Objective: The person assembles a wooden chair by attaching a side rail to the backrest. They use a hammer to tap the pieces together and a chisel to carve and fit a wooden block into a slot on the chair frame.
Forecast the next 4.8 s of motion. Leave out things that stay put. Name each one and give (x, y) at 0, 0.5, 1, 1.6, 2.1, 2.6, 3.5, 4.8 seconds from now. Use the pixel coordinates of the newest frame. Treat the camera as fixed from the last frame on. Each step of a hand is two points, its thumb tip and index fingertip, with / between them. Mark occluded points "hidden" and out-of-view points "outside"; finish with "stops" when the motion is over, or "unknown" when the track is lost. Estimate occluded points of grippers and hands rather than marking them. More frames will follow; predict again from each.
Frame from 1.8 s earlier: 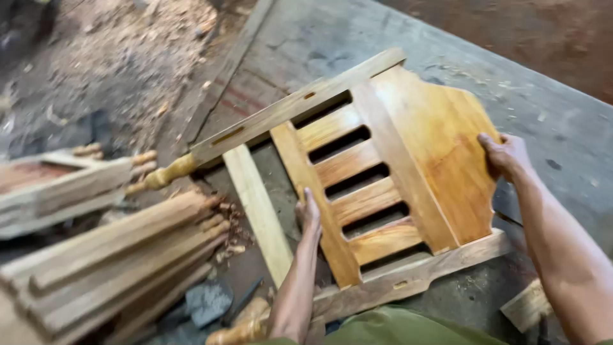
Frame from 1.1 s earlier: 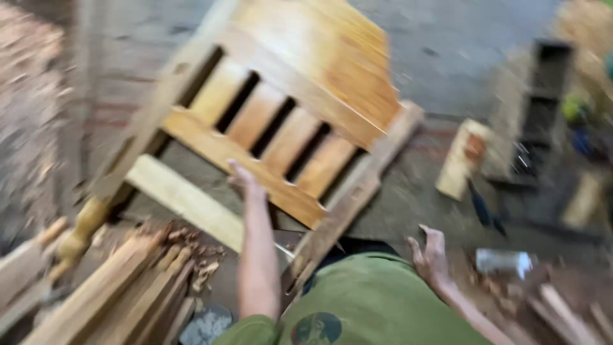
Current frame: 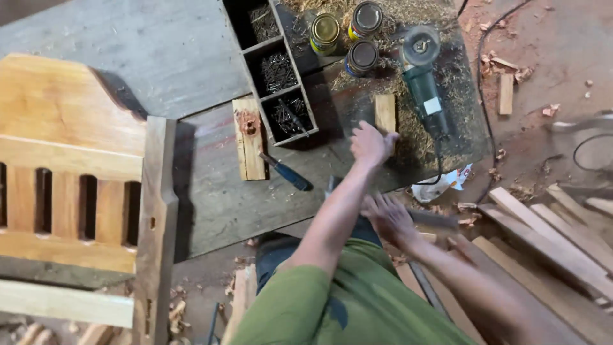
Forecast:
wooden side rail with turned foot: (153, 240) (153, 240) (153, 240) (160, 267) (167, 266) (146, 283) (108, 307) (154, 236)
claw hammer: (369, 203) (311, 216) (225, 234) (43, 304) (7, 329) (2, 338) outside (234, 228)
small wooden block: (385, 117) (339, 177) (94, 344) (133, 293) (146, 287) (130, 300) (99, 322) (226, 218)
left hand: (397, 136)/(366, 128) (337, 196)/(329, 201) outside (138, 302)/(140, 304) (151, 299)/(157, 300) (127, 313)/(140, 311) outside/(104, 340) (81, 229)/(71, 233)
right hand: (367, 214)/(367, 200) (424, 233)/(419, 204) (273, 232)/(287, 227) (88, 272)/(104, 260) (71, 288)/(84, 278) (79, 289)/(84, 283) outside (302, 232)/(304, 218)

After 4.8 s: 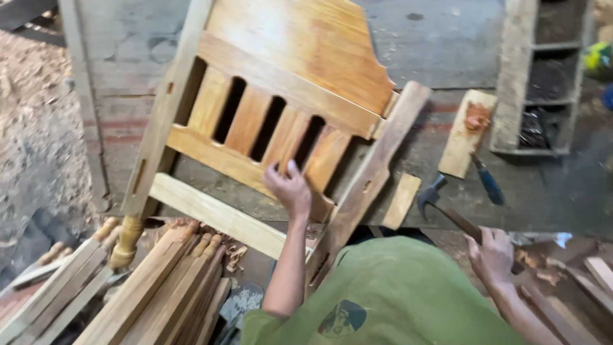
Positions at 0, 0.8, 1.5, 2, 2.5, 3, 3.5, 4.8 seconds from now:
slatted wooden chair backrest: (276, 110) (268, 113) (270, 109) (272, 107) (272, 106) (277, 94) (273, 111) (275, 102)
wooden side rail with turned foot: (359, 196) (362, 188) (361, 188) (364, 179) (362, 178) (363, 177) (361, 171) (361, 182)
claw hammer: (458, 220) (463, 152) stops
left hand: (293, 166)/(281, 165) (394, 75)/(386, 77) (396, 68)/(383, 78) (399, 63)/(384, 77) (396, 71)/(387, 72) (344, 108)/(336, 97) (346, 142)/(320, 139) (351, 151)/(342, 141)
right hand: (467, 239)/(479, 228) (412, 128)/(402, 127) (406, 128)/(394, 134) (410, 120)/(400, 135) (417, 87)/(407, 98) (412, 81)/(402, 86) (415, 66)/(400, 75) (417, 98)/(410, 102)

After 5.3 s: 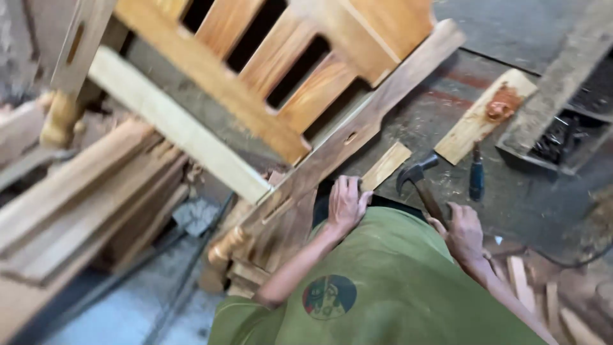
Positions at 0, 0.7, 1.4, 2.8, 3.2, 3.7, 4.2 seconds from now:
wooden side rail with turned foot: (330, 153) (322, 161) (324, 166) (326, 162) (315, 169) (327, 160) (323, 161)
claw hammer: (428, 199) (423, 106) outside (393, 168) (177, 249) (115, 290) (91, 299)
left hand: (369, 195)/(357, 181) (321, 189)/(289, 172) (324, 185)/(295, 171) (322, 184)/(294, 170) (282, 211)/(235, 208) (286, 222)/(247, 212) (283, 225)/(243, 212)
right hand: (431, 220)/(451, 204) (521, 62)/(517, 45) outside (468, 120)/(461, 123) (345, 159)/(329, 128) (268, 156)/(274, 153) (270, 156)/(265, 145)

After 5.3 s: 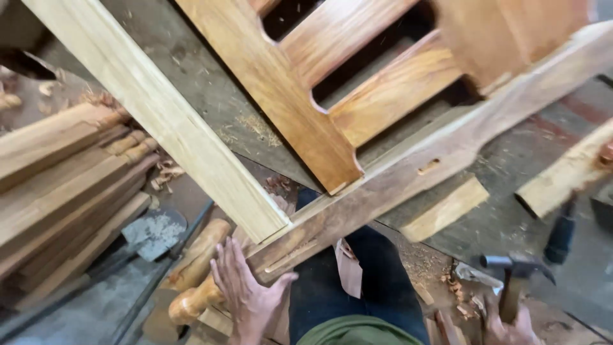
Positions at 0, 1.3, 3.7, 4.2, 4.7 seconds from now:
slatted wooden chair backrest: (335, 48) (298, 52) outside stops
wooden side rail with turned foot: (374, 195) (361, 199) (476, 130) stops
claw hammer: (511, 292) hidden hidden (505, 263) outside
right hand: (491, 306)/(493, 292) (297, 259)/(329, 243) (406, 235)/(440, 246) (473, 269)/(507, 281) (593, 293)/outside

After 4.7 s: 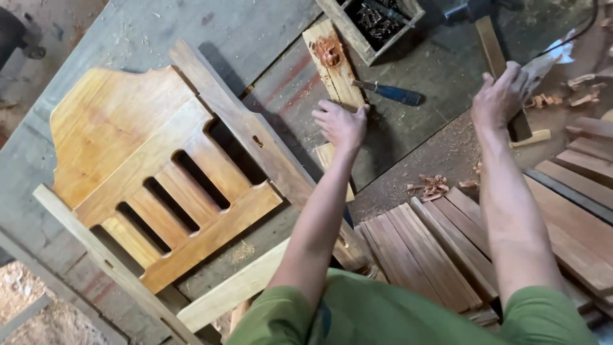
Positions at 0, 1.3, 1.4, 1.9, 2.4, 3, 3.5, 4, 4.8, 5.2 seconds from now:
claw hammer: (493, 53) (361, 166) stops
small board with orange paste: (334, 67) (190, 196) (178, 209) (161, 220) (183, 214) (210, 215) (203, 218) (209, 217) (127, 282) (117, 292)
blue-handled chisel: (391, 92) (206, 226) (205, 227) (200, 245) (210, 236) (246, 239) (248, 231) (226, 254) (237, 235) (222, 240)
left hand: (367, 103)/(322, 102) (172, 206)/(188, 205) (162, 219)/(176, 218) (149, 234)/(163, 232) (167, 227)/(185, 223) (189, 229)/(208, 223) (185, 230)/(204, 226) (189, 232)/(208, 226) (142, 288)/(158, 297) (131, 302)/(154, 302)
right hand: (485, 71)/(507, 61) (205, 233)/(215, 217) (203, 235)/(211, 222) (203, 247)/(204, 238) (211, 243)/(216, 230) (243, 248)/(249, 240) (247, 237)/(253, 237) (224, 240)/(224, 257) (241, 250)/(235, 228) (227, 256)/(221, 240)

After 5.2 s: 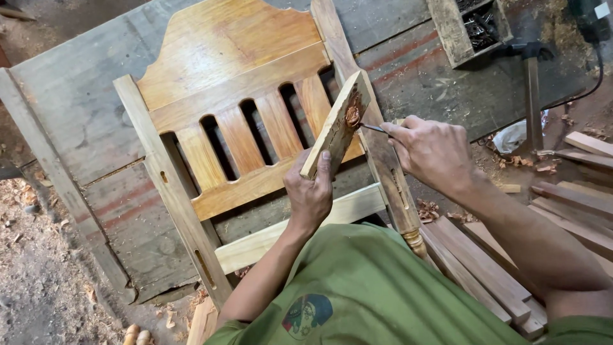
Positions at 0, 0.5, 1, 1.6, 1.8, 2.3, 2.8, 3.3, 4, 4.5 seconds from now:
small board with orange paste: (337, 127) (339, 127) (338, 129) (323, 134) (272, 135) (226, 157) (253, 148) (256, 154) (255, 158) (251, 161)
blue-handled chisel: (388, 131) (376, 152) (380, 137) (385, 164) (386, 167) (365, 156) (369, 155) (366, 148) (366, 151) (369, 153)
left hand: (326, 148)/(335, 159) (328, 147)/(337, 154) (325, 146)/(332, 166) (313, 146)/(317, 155) (254, 150)/(258, 156) (206, 181)/(203, 187) (234, 165)/(225, 178) (239, 172)/(229, 183) (236, 180)/(224, 190) (230, 180)/(217, 190)
right hand: (393, 143)/(386, 131) (384, 164)/(376, 155) (384, 149)/(378, 134) (388, 171)/(382, 157) (387, 170)/(384, 157) (365, 162)/(364, 148) (370, 167)/(366, 152) (364, 157)/(358, 143) (370, 158)/(363, 146) (373, 171)/(367, 157)

